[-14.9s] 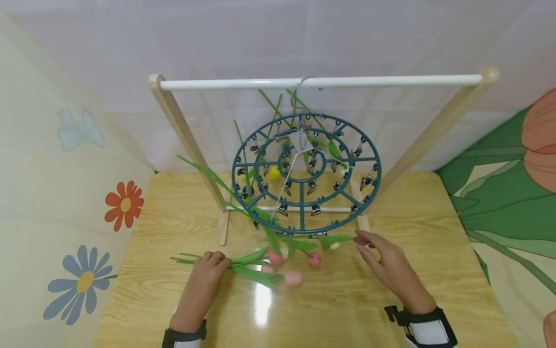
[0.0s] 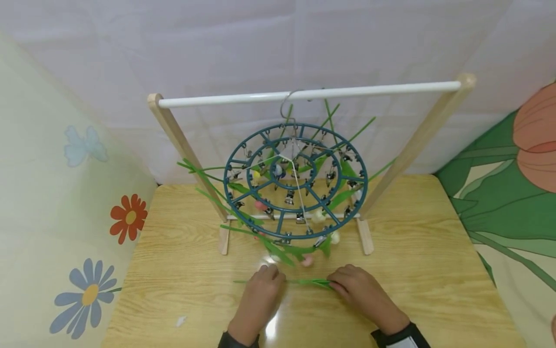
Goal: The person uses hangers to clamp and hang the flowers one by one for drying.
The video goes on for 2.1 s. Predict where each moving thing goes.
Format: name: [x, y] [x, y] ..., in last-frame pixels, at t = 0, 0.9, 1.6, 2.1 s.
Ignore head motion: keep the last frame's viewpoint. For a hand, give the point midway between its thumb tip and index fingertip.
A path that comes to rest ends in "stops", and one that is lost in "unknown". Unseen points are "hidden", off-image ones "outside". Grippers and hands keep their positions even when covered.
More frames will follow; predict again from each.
pale pink tulip: [294, 281] [291, 268] [297, 269] [318, 262]
left hand: [289, 284] [317, 273] [328, 282] [344, 275]
right hand: [340, 285] [332, 282] [365, 213] [357, 223]

